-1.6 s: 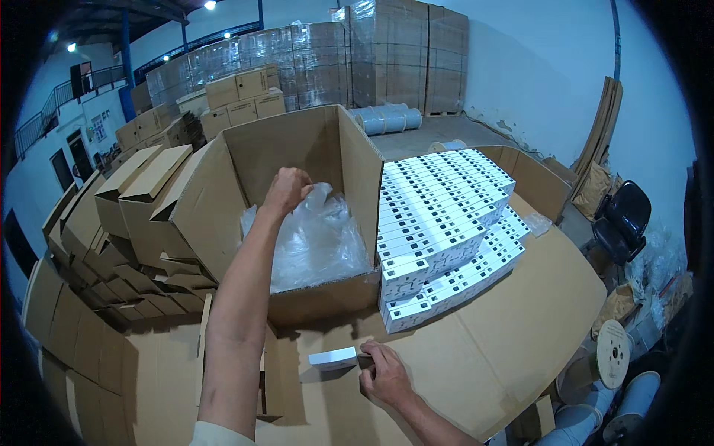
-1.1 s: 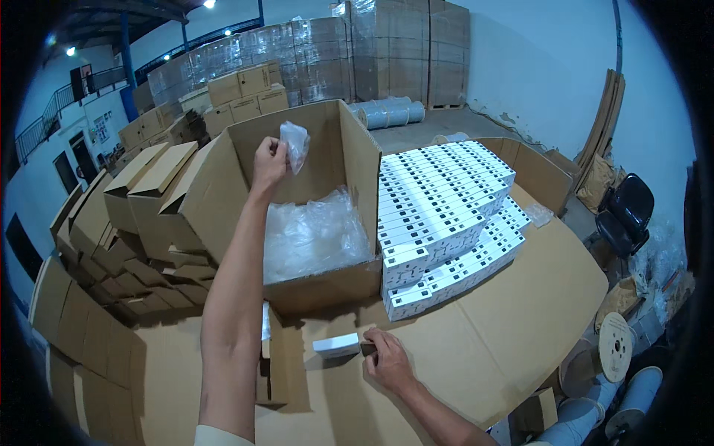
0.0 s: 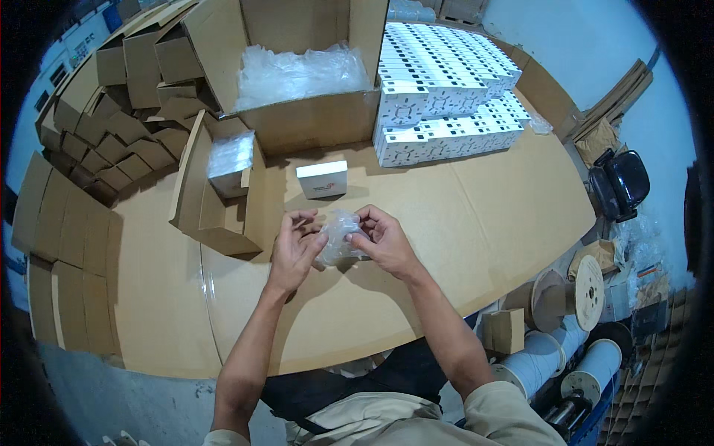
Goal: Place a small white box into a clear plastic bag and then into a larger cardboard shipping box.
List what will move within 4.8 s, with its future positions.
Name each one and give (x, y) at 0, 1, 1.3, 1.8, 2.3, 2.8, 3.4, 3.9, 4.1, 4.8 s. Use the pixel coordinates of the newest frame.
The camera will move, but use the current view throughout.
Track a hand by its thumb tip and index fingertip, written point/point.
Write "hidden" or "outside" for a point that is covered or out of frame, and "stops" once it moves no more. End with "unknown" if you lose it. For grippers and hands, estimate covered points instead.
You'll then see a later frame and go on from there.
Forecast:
clear plastic bag: (340, 237) (340, 251) (342, 242) (333, 245) (344, 275) (327, 234) (330, 235) (323, 243) (334, 237) (342, 228)
left hand: (325, 238)/(314, 216) (329, 240)/(318, 219) (325, 236)/(316, 218) (304, 222)/(304, 217) (330, 236)/(323, 219) (297, 222)/(304, 223) (298, 223)/(302, 228) (301, 220)/(306, 226) (316, 228)/(310, 224) (315, 229)/(317, 223)
right hand: (346, 238)/(350, 224) (352, 234)/(350, 227) (376, 211)/(376, 199) (347, 248)/(344, 220) (346, 246)/(341, 238) (354, 218)/(352, 222) (353, 218)/(350, 229) (349, 220)/(347, 229) (361, 212)/(358, 223) (367, 209)/(364, 218)

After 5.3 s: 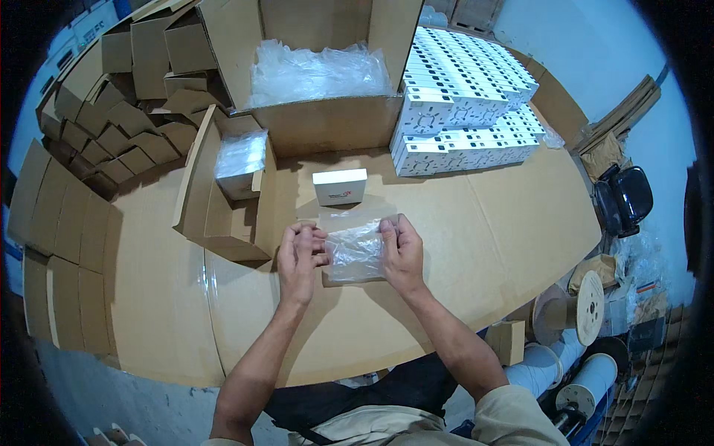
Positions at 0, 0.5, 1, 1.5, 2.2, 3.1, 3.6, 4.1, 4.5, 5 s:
clear plastic bag: (354, 245) (346, 256) (339, 250) (347, 239) (334, 245) (328, 239) (332, 235) (335, 236) stops
small white box with logo: (339, 187) (339, 187) (339, 187) (339, 187) (339, 187) (339, 187) (339, 187) (341, 183) (363, 157) (352, 189)
left hand: (313, 229)/(317, 226) (318, 230)/(327, 232) (311, 232)/(311, 221) (343, 248)/(329, 235) (337, 246)/(321, 232) (346, 262)/(328, 231) stops
right hand: (384, 221)/(379, 232) (365, 232)/(364, 240) (366, 230)/(366, 238) (372, 215)/(378, 196) (347, 239)/(347, 229) (336, 224)/(342, 211) (366, 194)/(366, 172) (364, 190)/(367, 173) (391, 177)/(399, 169) (385, 188)/(395, 179)

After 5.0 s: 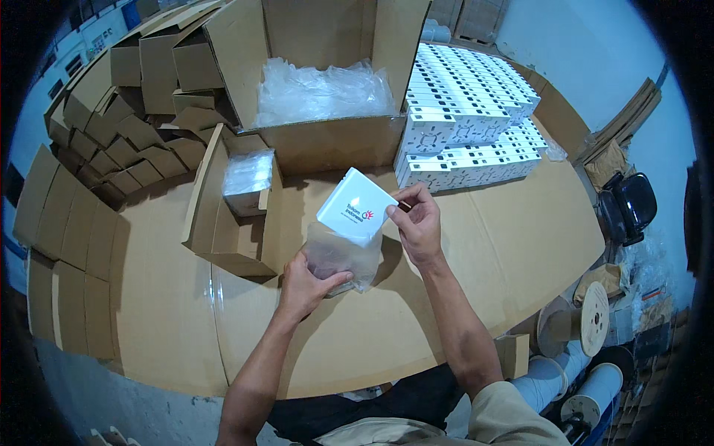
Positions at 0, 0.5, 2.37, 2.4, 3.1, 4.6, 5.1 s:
clear plastic bag: (344, 256) (343, 258) (343, 234) (343, 234) (343, 242) stops
small white box with logo: (357, 209) (345, 230) (345, 240) stops
left hand: (350, 276)/(329, 249) (351, 274)/(331, 248) (320, 224)/(324, 215) (324, 227)/(325, 216) (330, 236)/(330, 233) (339, 242)/(332, 230) (342, 243)/(336, 228)
right hand: (389, 208)/(398, 198) (373, 218)/(379, 208) (365, 220)/(356, 208) (363, 223)/(356, 209) (362, 237)/(367, 240) (364, 242)/(360, 228) (365, 244)/(360, 229)

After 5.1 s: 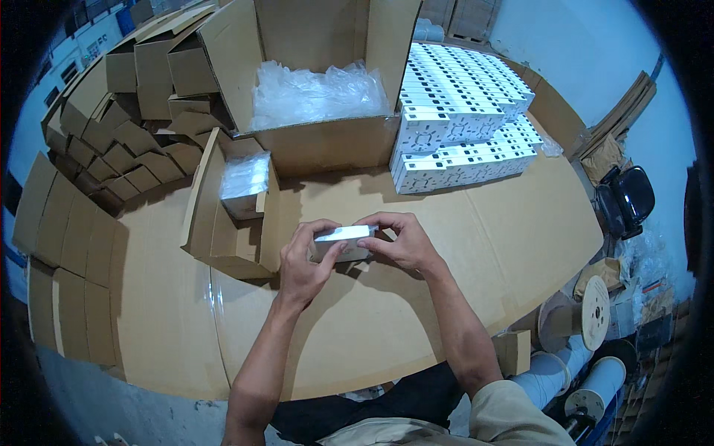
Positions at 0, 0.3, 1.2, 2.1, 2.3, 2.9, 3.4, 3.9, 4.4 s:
clear plastic bag: (344, 242) (341, 241) (309, 197) (246, 191) (243, 197) (245, 209) stops
small white box with logo: (344, 243) (341, 243) (312, 198) (248, 191) (245, 197) (246, 211) stops
left hand: (340, 244)/(333, 228) (341, 243)/(332, 228) (327, 303)/(296, 267) (325, 312)/(309, 289) (325, 312)/(310, 289) (325, 314)/(307, 291) (333, 307)/(315, 280) (343, 240)/(329, 214) unknown
right hand: (362, 244)/(357, 229) (362, 242)/(356, 223) (343, 209)/(343, 193) (279, 190)/(274, 174) (272, 196)/(265, 179) (268, 205)/(264, 195) (271, 205)/(264, 181) (424, 170)/(427, 141) (437, 150)/(439, 123)

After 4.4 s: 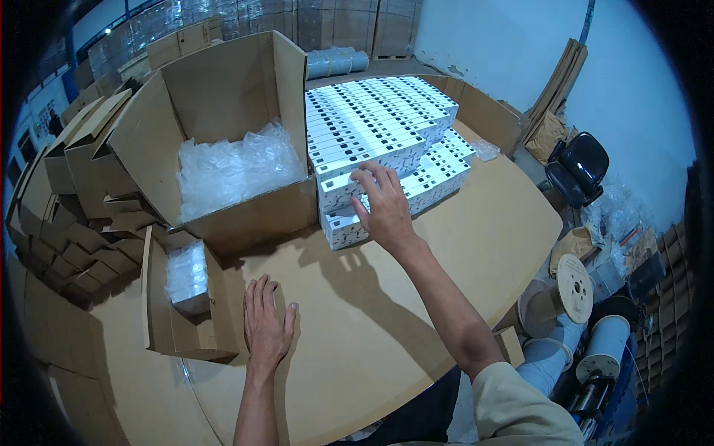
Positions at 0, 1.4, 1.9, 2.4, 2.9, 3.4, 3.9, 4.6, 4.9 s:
small white box with logo: (340, 192) (270, 274) (280, 280) stops
clear plastic bag: hidden hidden hidden hidden hidden hidden (248, 150) (209, 94) (271, 283)
right hand: (359, 200)/(355, 175) (299, 284)/(294, 271) (306, 284)/(311, 269) (310, 286)/(312, 270) (328, 282)/(317, 258) (327, 285)/(318, 265) (328, 284)/(318, 266) (328, 275)/(322, 264) (336, 271)/(328, 274)

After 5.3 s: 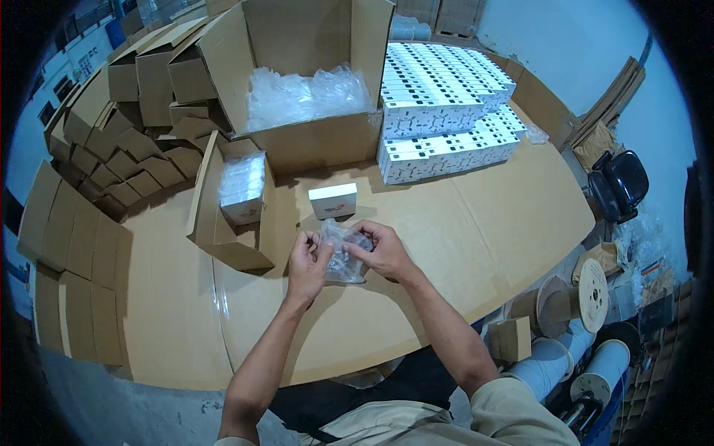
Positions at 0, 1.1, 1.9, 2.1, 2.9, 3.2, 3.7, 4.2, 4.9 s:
clear plastic bag: (344, 252) (335, 260) (339, 261) (344, 272) (349, 225) (341, 236) (342, 251) (332, 251) (332, 234)
left hand: (329, 242)/(319, 244) (318, 236)/(320, 235) (318, 235)/(306, 229) (337, 246)/(324, 234) (317, 249)/(320, 246) (313, 233)/(319, 233) (320, 236)/(314, 230) (298, 231)/(303, 230) (310, 235)/(310, 233)
right hand: (347, 247)/(349, 235) (355, 256)/(364, 253) (366, 227)/(367, 225) (350, 250)/(351, 249) (379, 207)/(376, 210) (370, 214)/(368, 219) (375, 210)/(369, 210) (358, 222)/(355, 231) (348, 231)/(357, 227)

